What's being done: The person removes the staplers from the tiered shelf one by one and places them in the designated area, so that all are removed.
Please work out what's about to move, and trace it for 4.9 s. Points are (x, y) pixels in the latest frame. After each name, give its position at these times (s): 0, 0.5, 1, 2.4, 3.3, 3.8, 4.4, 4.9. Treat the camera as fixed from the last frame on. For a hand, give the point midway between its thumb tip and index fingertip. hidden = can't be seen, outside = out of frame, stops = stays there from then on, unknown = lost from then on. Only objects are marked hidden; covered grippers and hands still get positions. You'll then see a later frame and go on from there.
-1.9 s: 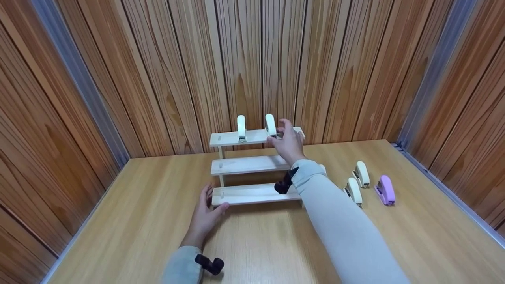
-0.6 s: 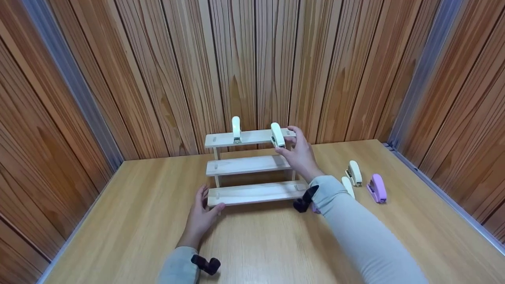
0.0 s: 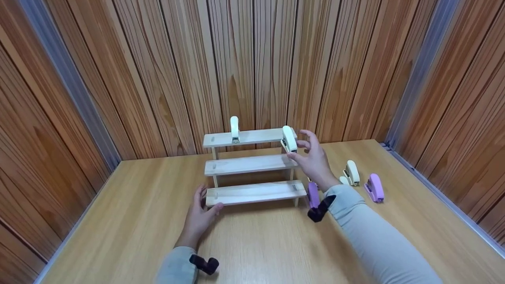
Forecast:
cream stapler: (289, 139) (300, 143) (317, 154) (337, 195) (337, 208) stops
right hand: (297, 142) (310, 146) (327, 157) (348, 198) (346, 211) (345, 211) (345, 212) (346, 194)

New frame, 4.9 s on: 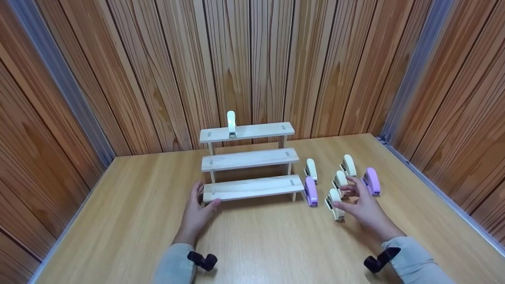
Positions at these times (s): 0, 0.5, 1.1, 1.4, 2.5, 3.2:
right hand: (343, 188) (330, 163) (304, 151) (289, 144) (250, 132) (237, 126)

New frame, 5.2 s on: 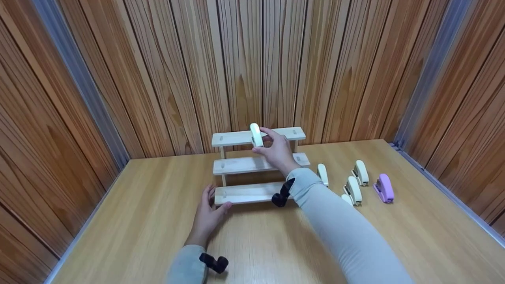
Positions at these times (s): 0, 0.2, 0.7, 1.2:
cream stapler: (256, 136) (260, 136) (272, 138) (282, 141)
right hand: (259, 139) (263, 140) (275, 141) (286, 144)

